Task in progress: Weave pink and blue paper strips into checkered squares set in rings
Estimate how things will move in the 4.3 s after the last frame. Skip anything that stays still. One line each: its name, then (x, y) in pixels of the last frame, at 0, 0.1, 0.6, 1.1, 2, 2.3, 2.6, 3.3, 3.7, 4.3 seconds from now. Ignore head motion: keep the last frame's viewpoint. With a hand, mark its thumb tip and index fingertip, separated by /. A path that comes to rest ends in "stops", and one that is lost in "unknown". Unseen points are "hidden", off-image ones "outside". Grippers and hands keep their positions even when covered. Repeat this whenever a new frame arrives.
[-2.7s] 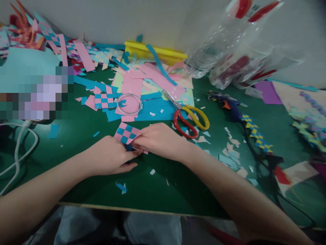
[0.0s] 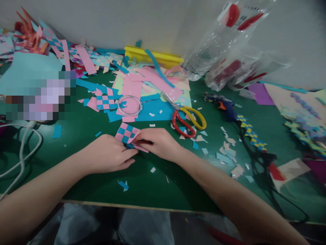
left hand: (130, 158)/(132, 152) (129, 155)/(125, 151) (127, 152)/(122, 150) stops
right hand: (136, 144)/(132, 144) (135, 144)/(132, 144) (135, 146)/(132, 147) (135, 146)/(130, 147) (135, 144)/(134, 146) (134, 144)/(133, 145) (134, 146)/(133, 149) (136, 146)/(133, 151) (137, 148)/(135, 146) (136, 147)/(135, 145)

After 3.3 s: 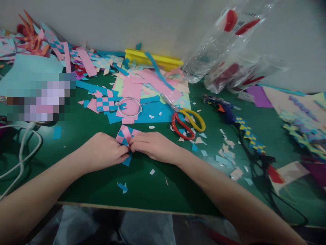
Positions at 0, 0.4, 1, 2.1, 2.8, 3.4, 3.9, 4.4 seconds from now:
right hand: (136, 148)/(132, 153) (137, 150)/(135, 148) (136, 149)/(135, 147) (134, 145)/(135, 144) (134, 144)/(134, 146) (133, 145)/(132, 144) (136, 146)/(133, 147) (137, 145)/(140, 150)

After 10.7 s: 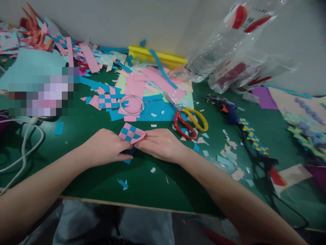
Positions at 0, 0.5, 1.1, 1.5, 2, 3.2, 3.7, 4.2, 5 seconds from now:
left hand: (129, 156)/(126, 148) (130, 157)/(126, 148) (131, 153)/(130, 153) (131, 151)/(127, 150) (126, 145)/(128, 145) (131, 155)/(134, 150) stops
right hand: (139, 148)/(138, 148) (138, 145)/(140, 144) (149, 142)/(136, 142) (151, 152)/(131, 133) (141, 145)/(142, 142) (135, 140)/(138, 142) (134, 139)/(135, 141) (137, 141)/(141, 144) (137, 143)/(139, 144)

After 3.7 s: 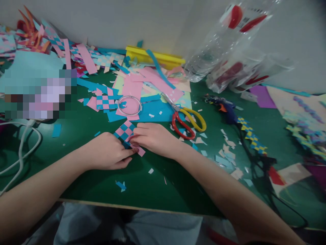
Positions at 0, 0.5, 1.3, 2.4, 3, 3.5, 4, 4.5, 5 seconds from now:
left hand: (129, 157)/(133, 151) (129, 157)/(134, 151) (128, 157)/(132, 151) (126, 151)/(126, 149) (125, 151)/(126, 149) (125, 150)/(125, 149) (127, 151)/(126, 148) (125, 139)/(123, 138) (120, 133)/(117, 132)
right hand: (131, 140)/(132, 142) (134, 143)/(138, 145) (135, 144)/(136, 145) (133, 143)/(133, 143) (133, 142)/(133, 143) (137, 133)/(139, 135) (152, 120)/(151, 124) (143, 137)/(138, 140) (137, 154)/(136, 151)

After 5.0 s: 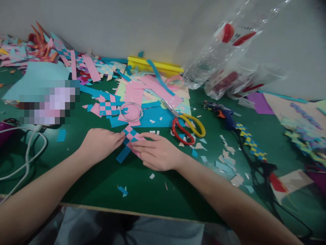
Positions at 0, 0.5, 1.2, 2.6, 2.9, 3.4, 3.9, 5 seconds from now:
pink and blue woven paper square with loose strip ends: (130, 137) (130, 138) (130, 137) (131, 135) (132, 137) (132, 142) (132, 146) (133, 153)
left hand: (123, 138)/(120, 137) (123, 138)/(119, 137) (123, 136)/(125, 129) (129, 147)/(127, 132) (131, 145)/(129, 132) (130, 137)/(129, 135) (135, 141)/(133, 138) (134, 144)/(131, 149)
right hand: (140, 159)/(138, 157) (146, 158)/(143, 159) (143, 145)/(134, 143) (147, 132)/(143, 127) (140, 138)/(141, 127) (138, 142)/(139, 136) (137, 141)/(136, 142) (134, 148)/(135, 148)

